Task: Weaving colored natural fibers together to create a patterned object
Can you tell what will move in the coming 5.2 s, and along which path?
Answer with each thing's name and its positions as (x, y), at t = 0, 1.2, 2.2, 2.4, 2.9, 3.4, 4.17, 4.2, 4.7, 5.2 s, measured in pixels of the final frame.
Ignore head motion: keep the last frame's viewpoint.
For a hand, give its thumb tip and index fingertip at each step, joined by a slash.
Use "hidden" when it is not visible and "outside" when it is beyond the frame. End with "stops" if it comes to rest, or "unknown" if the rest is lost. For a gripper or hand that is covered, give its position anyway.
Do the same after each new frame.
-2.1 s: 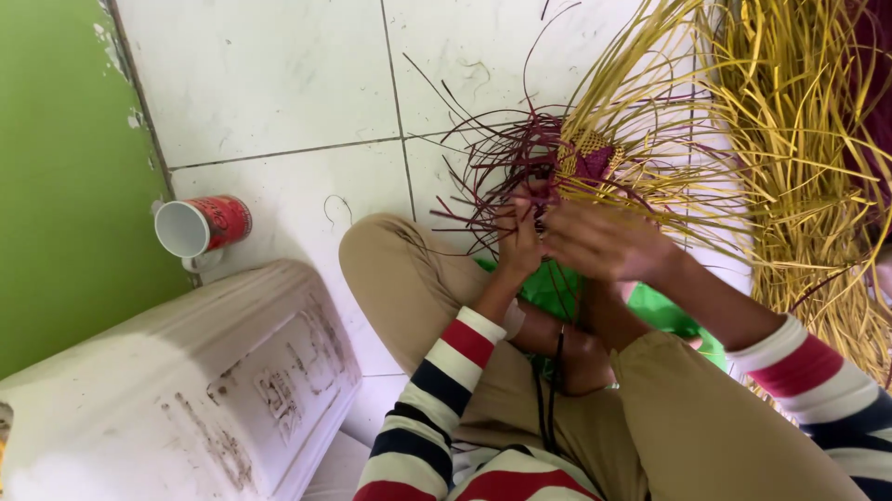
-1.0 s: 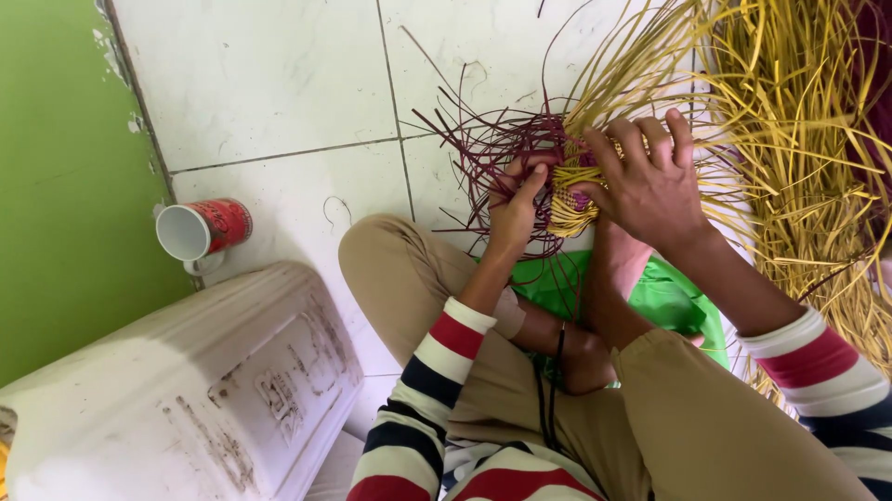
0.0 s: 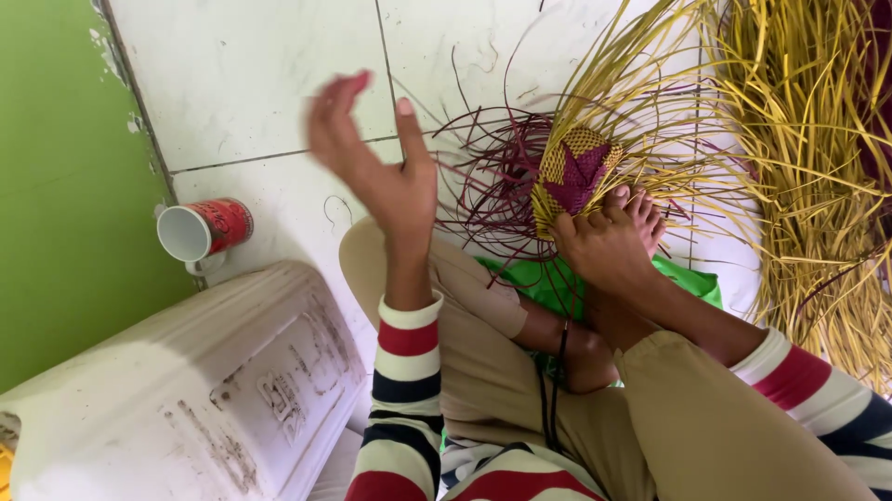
yellow and maroon woven fiber piece: (569, 175) (566, 175) (561, 191) (559, 189) (566, 180) (573, 187) (566, 199) (564, 200) (566, 201) (570, 195)
left hand: (415, 113)/(390, 94) (530, 188)/(523, 185) (540, 178)/(545, 176) (520, 170)/(536, 169) (378, 99)/(305, 87) (550, 143)/(528, 183) (571, 237)/(548, 223) (569, 236)/(549, 225) (548, 222)/(539, 196) (554, 211)/(553, 202)
right hand: (551, 232)/(576, 234) (552, 208)/(551, 206) (572, 153)/(556, 142) (583, 156)/(581, 147) (568, 212)/(594, 219) (572, 236)/(579, 245) (574, 298)/(549, 282) (575, 276)/(546, 254) (582, 241)/(571, 227) (575, 230)/(575, 199)

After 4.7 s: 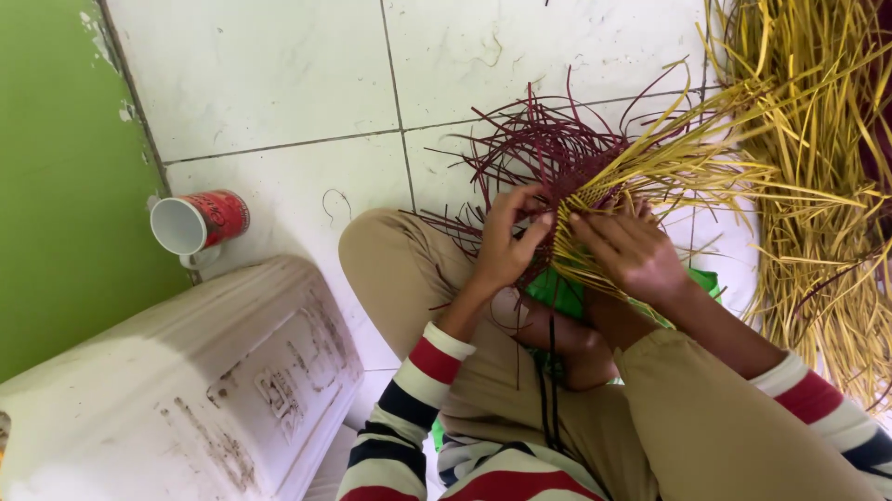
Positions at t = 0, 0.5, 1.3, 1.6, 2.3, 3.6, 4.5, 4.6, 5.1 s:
left hand: (553, 218)/(544, 192) (559, 207)/(558, 199) (575, 196)/(564, 215) (584, 198)/(571, 223) (531, 149)/(532, 157) (584, 216)/(579, 198) (563, 199)/(554, 196) (561, 196)/(552, 195) (553, 191)/(554, 191)
right hand: (587, 238)/(575, 224) (580, 227)/(581, 195) (582, 229)/(588, 209) (599, 200)/(614, 150) (584, 240)/(577, 225) (597, 257)/(597, 242) (581, 230)/(577, 221) (587, 228)/(586, 219) (587, 221)/(578, 214)

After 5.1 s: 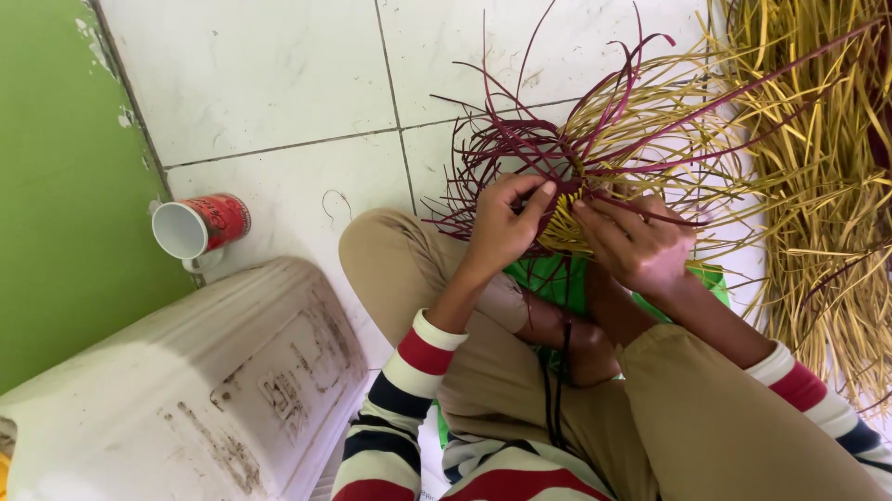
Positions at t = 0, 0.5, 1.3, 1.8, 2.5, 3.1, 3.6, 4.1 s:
left hand: (552, 187)/(553, 187) (568, 194)/(565, 189) (559, 177)/(561, 176) (577, 186)/(552, 174) (573, 163)/(537, 173) (541, 164)/(527, 217) (566, 180)/(543, 219) (537, 162)/(516, 210)
right hand: (587, 217)/(578, 210) (574, 221)/(566, 216) (577, 213)/(579, 202) (566, 219)/(571, 205) (563, 225)/(564, 225) (569, 228)/(572, 212) (565, 233)/(557, 222) (559, 243)/(553, 232)

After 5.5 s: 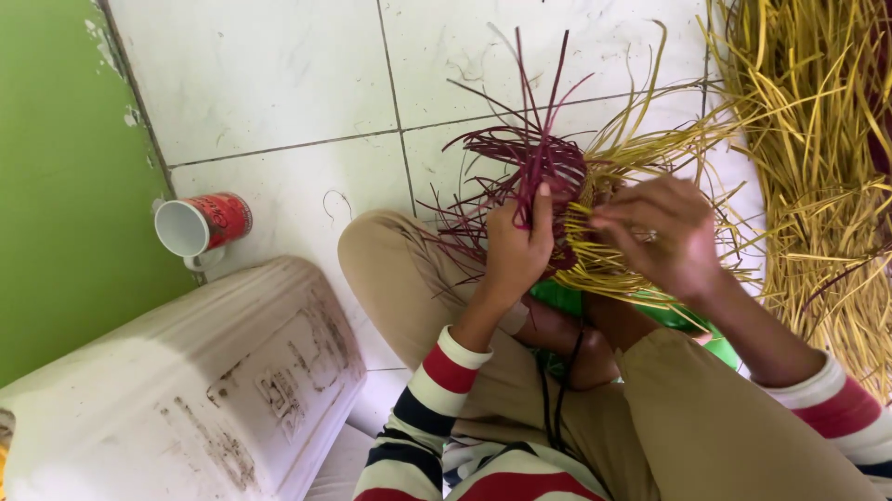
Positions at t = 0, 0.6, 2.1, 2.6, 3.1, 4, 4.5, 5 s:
yellow and maroon woven fiber piece: (569, 202) (574, 202) (603, 106) (530, 133) (508, 130) (495, 134) (498, 128) (492, 134)
left hand: (549, 185)/(538, 240) (577, 186)/(553, 218) (550, 171)/(520, 163) (559, 162)/(553, 165) (535, 158)/(535, 163) (545, 164)/(546, 168) (534, 154)/(546, 149) (528, 157)/(556, 157)
right hand: (596, 222)/(599, 221) (642, 205)/(619, 197) (605, 168)/(617, 146) (550, 254)/(546, 210) (546, 173)/(604, 95) (583, 148)/(593, 126) (530, 209)/(528, 192) (552, 145)/(550, 137)

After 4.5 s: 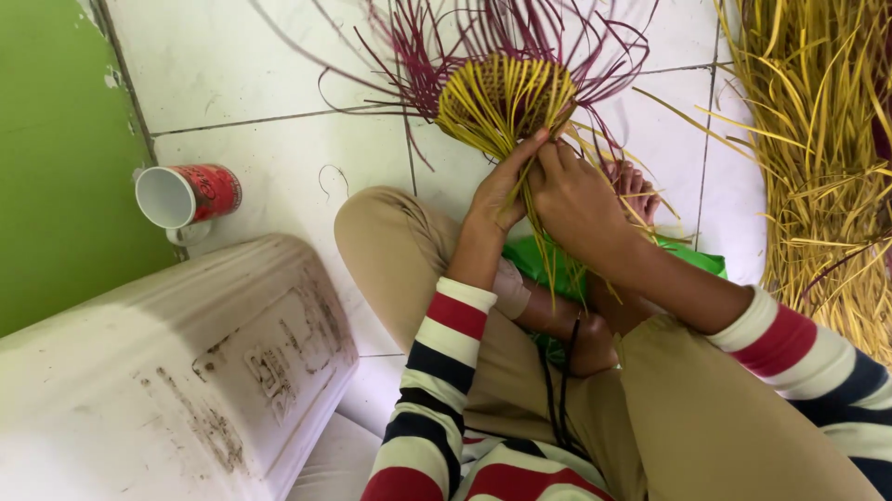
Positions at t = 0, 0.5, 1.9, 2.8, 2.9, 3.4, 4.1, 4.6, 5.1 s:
yellow and maroon woven fiber piece: (507, 100) (504, 101) (515, 96) (521, 110) (524, 114) (527, 118) (515, 110) (507, 112) (500, 139)
left hand: (542, 130)/(553, 128) (540, 128)/(567, 131) (529, 119)/(576, 135) (540, 142)/(560, 145) (544, 145)/(547, 163) (550, 143)/(562, 126) (564, 138)/(569, 143) (554, 143)/(563, 150) (538, 171)/(541, 180)
right hand: (539, 182)/(538, 165) (570, 109)/(568, 100) (605, 49)/(606, 42) (606, 64)/(605, 44) (604, 74)/(610, 45) (586, 102)/(615, 98) (564, 176)/(575, 171) (581, 108)/(585, 142) (607, 201)/(620, 170)

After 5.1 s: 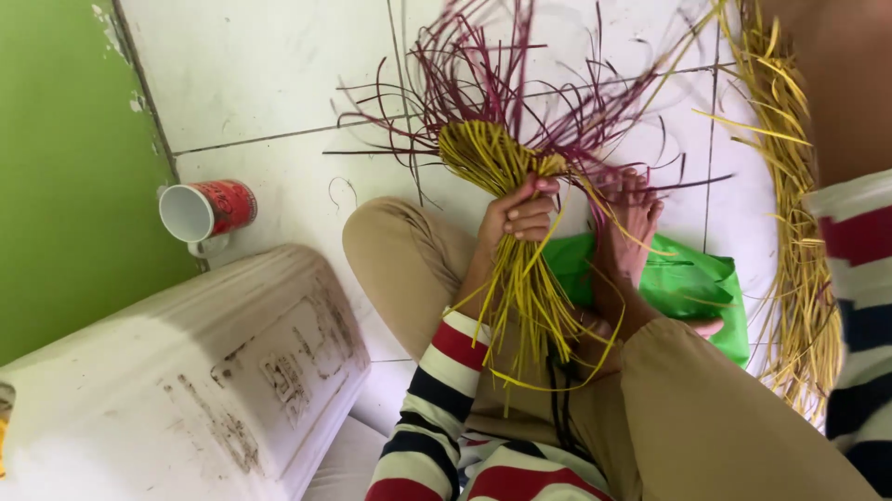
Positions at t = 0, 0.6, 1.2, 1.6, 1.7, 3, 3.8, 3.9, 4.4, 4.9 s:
yellow and maroon woven fiber piece: (496, 150) (497, 137) (499, 138) (498, 138) (495, 138) (502, 130) (500, 129) (500, 129) (498, 125) (505, 131)
left hand: (535, 179)/(537, 189) (530, 152)/(535, 161) (532, 151)/(537, 158) (527, 151)/(532, 156) (526, 152)/(533, 157) (547, 159)/(554, 162) (546, 157)/(551, 160) (546, 157)/(552, 160) (540, 155)/(545, 158) (562, 164)/(571, 168)
right hand: (611, 203)/(622, 172) (617, 157)/(606, 120) (605, 138)/(597, 119) (566, 167)/(579, 176) (557, 176)/(570, 184) (623, 100)/(625, 96) (595, 104)/(604, 99) (597, 104)/(610, 94) (597, 153)/(616, 156) (547, 231)/(550, 229)

